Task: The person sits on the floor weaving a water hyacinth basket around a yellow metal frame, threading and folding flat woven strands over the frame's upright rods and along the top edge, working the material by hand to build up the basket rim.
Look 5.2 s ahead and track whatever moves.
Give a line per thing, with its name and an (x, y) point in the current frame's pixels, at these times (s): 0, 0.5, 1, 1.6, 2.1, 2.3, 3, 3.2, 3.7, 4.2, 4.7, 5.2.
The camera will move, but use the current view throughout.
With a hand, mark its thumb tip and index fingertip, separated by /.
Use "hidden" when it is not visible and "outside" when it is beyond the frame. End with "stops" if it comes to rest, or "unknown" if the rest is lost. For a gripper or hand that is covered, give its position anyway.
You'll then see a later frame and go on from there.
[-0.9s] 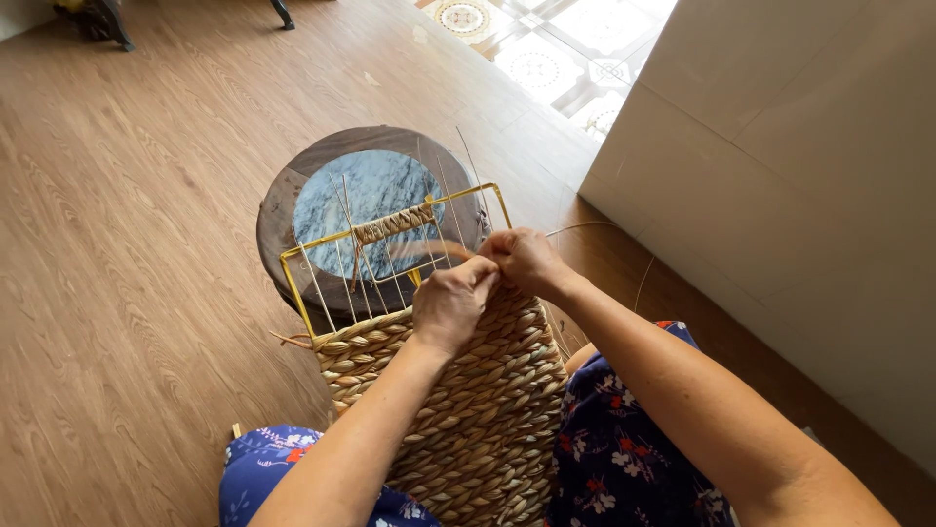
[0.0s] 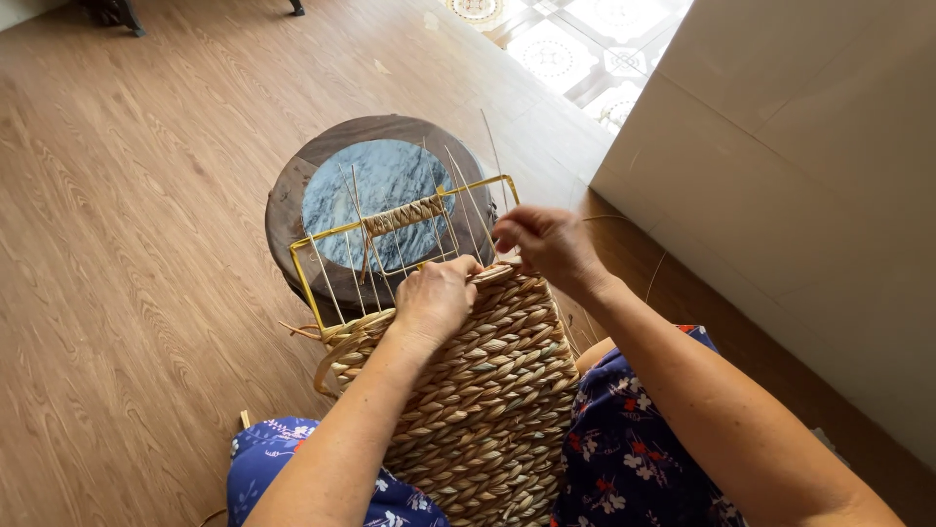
long water hyacinth strand: (328, 365) (357, 224) (355, 259) (343, 373) (370, 369) (383, 366) (419, 360) (455, 312) (286, 350) (356, 261) (326, 204) (420, 310)
short water hyacinth strand: (494, 272) (486, 300) (479, 327) (482, 282) (466, 250) (458, 234) (443, 292) (439, 291) (429, 290) (434, 304) (438, 317) (434, 324)
left hand: (474, 287)/(475, 271) (468, 269)/(461, 265) (448, 232)/(466, 227) (471, 299)/(466, 293) (468, 269)/(448, 269) (460, 273)/(467, 271) (432, 292)/(423, 294) (460, 322)/(444, 287) (420, 305)/(413, 292) (447, 295)/(441, 289) (431, 259)/(438, 279) (411, 314)/(399, 309)
right hand: (502, 231)/(497, 237) (483, 257)/(485, 255) (486, 263)/(487, 265) (490, 248)/(487, 251) (466, 264)/(469, 263) (475, 268)/(473, 260) (462, 279)/(460, 272) (465, 274)/(467, 269) (450, 293)/(450, 286) (448, 276)/(451, 269) (459, 267)/(457, 270) (444, 282)/(452, 277)

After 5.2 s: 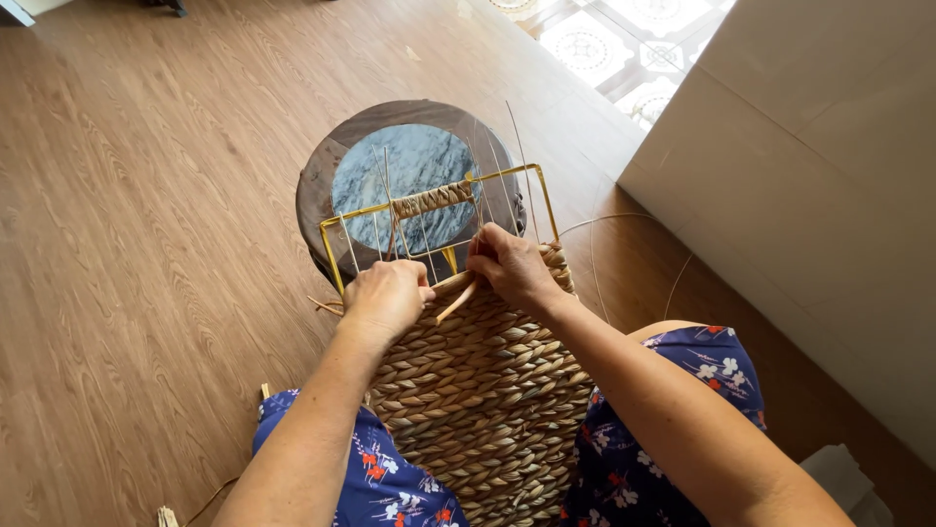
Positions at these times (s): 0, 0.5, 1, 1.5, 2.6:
long water hyacinth strand: (445, 287) hidden hidden hidden (404, 353)
short water hyacinth strand: (458, 302) (462, 275) (441, 241) (455, 269) hidden
left hand: (436, 290)/(424, 285) (448, 282)/(442, 277) (447, 303)/(439, 294) (448, 268)/(456, 262) (449, 276)/(436, 290)
right hand: (470, 260)/(477, 256) (467, 260)/(464, 255) (462, 263)/(463, 256) (467, 278)/(461, 277) (458, 267)/(462, 257)

